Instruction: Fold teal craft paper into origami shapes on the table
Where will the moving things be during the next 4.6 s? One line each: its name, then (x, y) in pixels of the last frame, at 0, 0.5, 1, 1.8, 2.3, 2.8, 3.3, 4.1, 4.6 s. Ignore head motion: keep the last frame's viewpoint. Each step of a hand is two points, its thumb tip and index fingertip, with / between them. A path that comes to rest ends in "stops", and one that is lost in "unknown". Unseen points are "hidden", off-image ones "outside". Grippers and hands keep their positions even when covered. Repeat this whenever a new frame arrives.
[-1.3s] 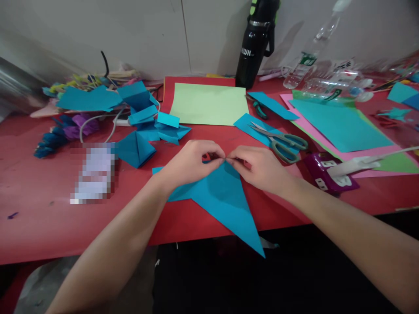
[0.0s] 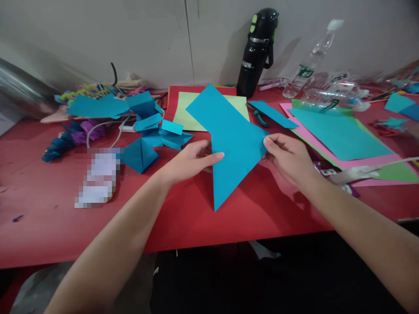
folded teal paper sheet: (231, 140) (216, 143) (218, 148) (216, 148) (218, 150) (214, 152) (215, 153) (216, 155) (227, 136)
left hand: (224, 155)/(225, 151) (216, 149)/(215, 138) (217, 151)/(217, 137) (215, 151)/(216, 136) (217, 152)/(220, 137) (217, 150)/(213, 138) (217, 151)/(213, 136) (218, 159)/(220, 137) (217, 150)/(213, 139)
right hand: (264, 141)/(260, 145) (236, 173)/(236, 142) (240, 169)/(238, 151) (246, 160)/(240, 153) (254, 145)/(251, 146) (236, 174)/(234, 151) (234, 177)/(231, 154) (243, 160)/(235, 151) (255, 143)/(263, 155)

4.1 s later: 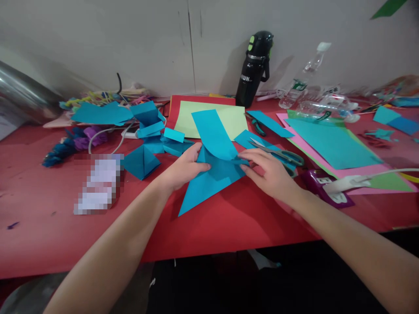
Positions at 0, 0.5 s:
folded teal paper sheet: (217, 162) (227, 145)
left hand: (219, 167)/(221, 145) (217, 158)/(214, 146)
right hand: (243, 168)/(235, 159) (254, 152)/(262, 163)

